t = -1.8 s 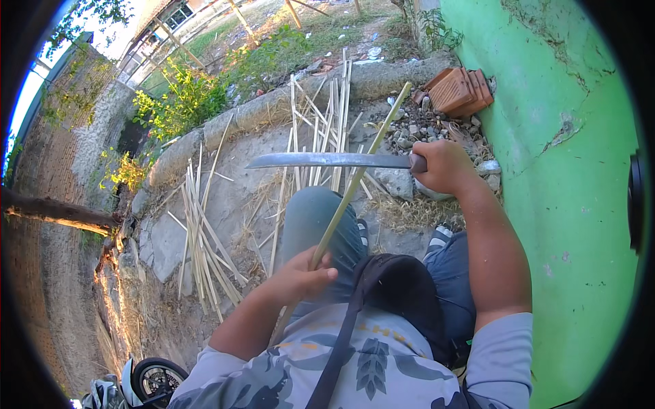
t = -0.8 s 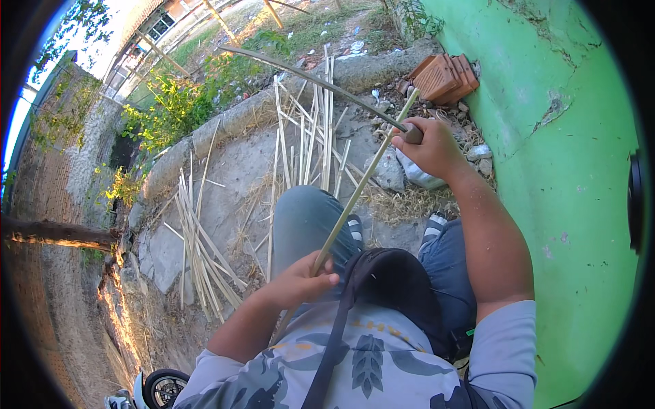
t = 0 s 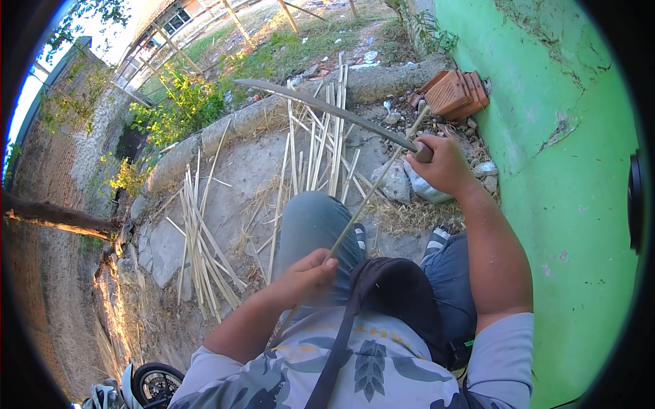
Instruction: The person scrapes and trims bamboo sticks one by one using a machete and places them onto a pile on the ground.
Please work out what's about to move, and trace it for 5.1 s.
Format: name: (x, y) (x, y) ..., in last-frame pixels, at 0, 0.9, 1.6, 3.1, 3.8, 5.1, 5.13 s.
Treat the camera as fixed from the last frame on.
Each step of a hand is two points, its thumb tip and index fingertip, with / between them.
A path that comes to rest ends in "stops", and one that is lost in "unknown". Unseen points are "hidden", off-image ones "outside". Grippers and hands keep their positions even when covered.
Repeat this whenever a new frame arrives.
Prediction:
machete: (334, 110) (330, 148) (338, 141) (353, 123) (349, 137) (345, 132) (345, 132)
long bamboo strip: (350, 224) (331, 200) (333, 203) (341, 204) stops
left hand: (334, 261)/(335, 266) (309, 241)/(319, 253) (312, 247)/(327, 257) (318, 250)/(323, 262) (325, 262)/(320, 268) (337, 281)/(321, 269) (338, 281)/(321, 269)
right hand: (410, 158)/(417, 149) (407, 171)/(414, 163) (407, 168)/(416, 158) (425, 155)/(430, 149) (422, 159)/(427, 156) (414, 161)/(414, 159) (414, 161)/(414, 159)

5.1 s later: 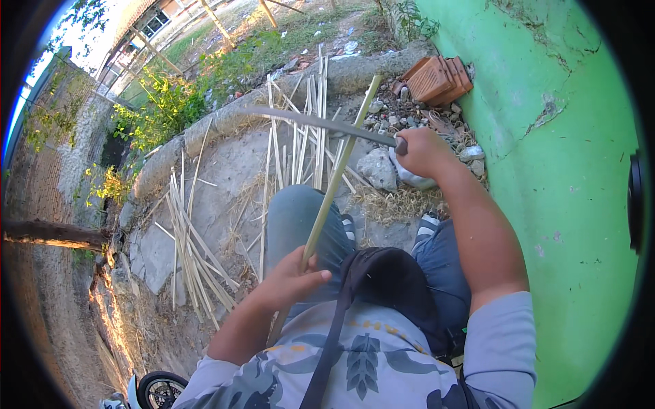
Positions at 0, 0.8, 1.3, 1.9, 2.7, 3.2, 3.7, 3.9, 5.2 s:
machete: (325, 124) (332, 112) (314, 138) (312, 159) (327, 139) (417, 47) (368, 74) (322, 118) (304, 154)
long bamboo strip: (326, 201) (327, 201) (321, 196) (321, 204) (334, 218) (313, 200) (317, 194) (320, 181) (327, 194)
left hand: (328, 276)/(310, 264) (328, 280)/(310, 268) (318, 285)/(301, 278) (316, 288)/(297, 280) (323, 296)/(306, 290) (284, 258)/(293, 268) (291, 245)/(306, 254) (294, 235)/(309, 246) (323, 254)/(314, 244)
right hand: (397, 149)/(398, 147) (404, 145)/(406, 142) (401, 147)/(404, 146) (394, 158)/(396, 153) (410, 151)/(407, 145) (433, 117)/(436, 117) (410, 132)/(422, 128) (390, 159)/(403, 150) (380, 170)/(383, 165)

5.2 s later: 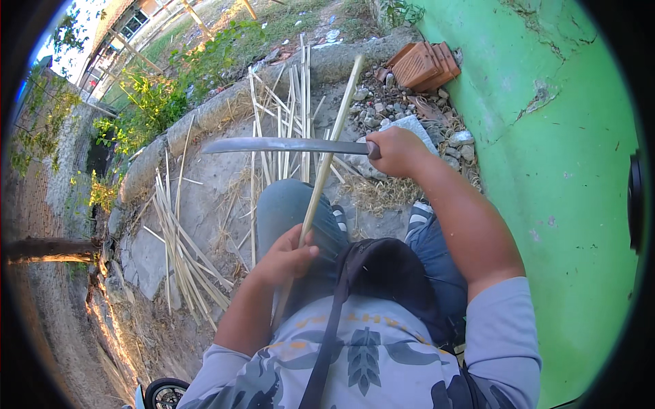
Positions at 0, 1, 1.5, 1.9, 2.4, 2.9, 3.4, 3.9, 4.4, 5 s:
machete: (292, 145) (290, 149) (288, 148) (308, 103) (313, 113) (314, 113) (302, 105) (290, 160) (289, 154) (299, 151)
long bamboo strip: (318, 186) (320, 180) (318, 180) (334, 192) (328, 202) (331, 202) (298, 196) (303, 184) (302, 184) (305, 199)
left hand: (318, 249)/(308, 239) (315, 254)/(306, 242) (313, 259)/(303, 246) (313, 274)/(309, 262) (309, 281)/(307, 271) (311, 286)/(314, 271) (284, 233)/(301, 238) (300, 244)/(295, 243) (291, 237)/(287, 238) (295, 237)/(290, 240)
right hand: (372, 158)/(374, 153) (375, 154)/(374, 145) (375, 151)/(376, 144) (392, 133)/(392, 127) (387, 150)/(387, 143) (389, 144)/(389, 137) (389, 140)/(390, 133) (379, 161)/(379, 153) (376, 158)/(376, 152) (372, 166)/(375, 164)

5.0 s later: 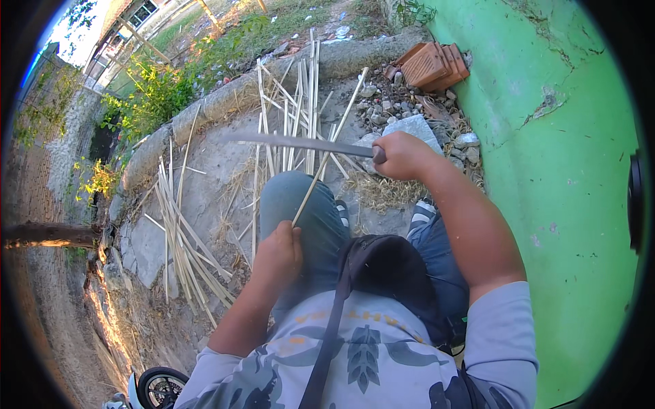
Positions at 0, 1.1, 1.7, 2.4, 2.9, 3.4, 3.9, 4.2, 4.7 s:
machete: (305, 143) (334, 124) (342, 97) (321, 132) (309, 148) (326, 119) (331, 106) (336, 97) (334, 97)
long bamboo strip: (309, 191) (312, 207) (311, 202) (309, 196) (311, 198) (315, 203) (311, 204) (311, 202) (306, 201)
right hand: (377, 163)/(381, 160) (394, 161)/(392, 155) (406, 143)/(405, 137) (397, 151)/(403, 143) (393, 156)/(394, 149) (398, 152)/(400, 147) (400, 142)/(403, 138) (402, 141)/(404, 136) (406, 136)/(408, 132)

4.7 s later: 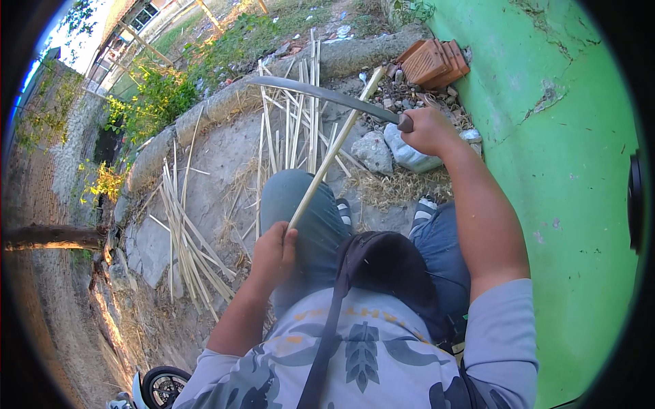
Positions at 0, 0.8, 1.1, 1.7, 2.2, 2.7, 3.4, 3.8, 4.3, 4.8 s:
machete: (332, 95) (315, 132) (329, 97) (310, 163) (305, 155) (303, 144) (314, 128) (320, 115) (328, 106) (328, 103)
right hand: (404, 132)/(406, 128) (400, 137)/(403, 129) (402, 133)/(405, 128) (394, 167)/(392, 161) (389, 170)/(387, 165) (387, 164)/(387, 157) (389, 157)/(389, 152) (394, 154)/(389, 147) (401, 143)/(400, 137) (402, 140)/(403, 135)

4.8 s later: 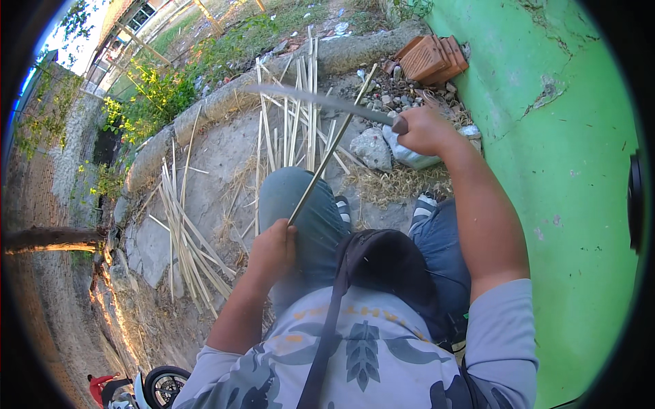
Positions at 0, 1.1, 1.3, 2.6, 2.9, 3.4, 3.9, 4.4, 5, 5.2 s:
machete: (327, 100) (340, 93) (328, 103) (345, 97) (395, 61) (402, 64) (405, 36) (405, 40) (412, 53) (408, 65)
long bamboo strip: (305, 195) (306, 197) (306, 195) (313, 198) (313, 195) (304, 187) (303, 187) (260, 166) (277, 230) (277, 230)
left hand: (292, 228)/(289, 224) (296, 229)/(290, 230) (296, 229)/(291, 231) (296, 233)/(290, 229) (297, 231)/(292, 227) (290, 226)/(290, 230) (290, 224)/(290, 227) (258, 217)/(264, 223) (258, 255)/(266, 263) (255, 247)/(263, 256)
right hand: (402, 137)/(403, 131) (410, 128)/(419, 123) (405, 136)/(416, 126) (425, 128)/(424, 117) (437, 113)/(439, 107) (435, 110)/(441, 102) (440, 98)/(448, 102) (445, 107)/(451, 107) (449, 113)/(456, 114) (445, 117)/(451, 115)

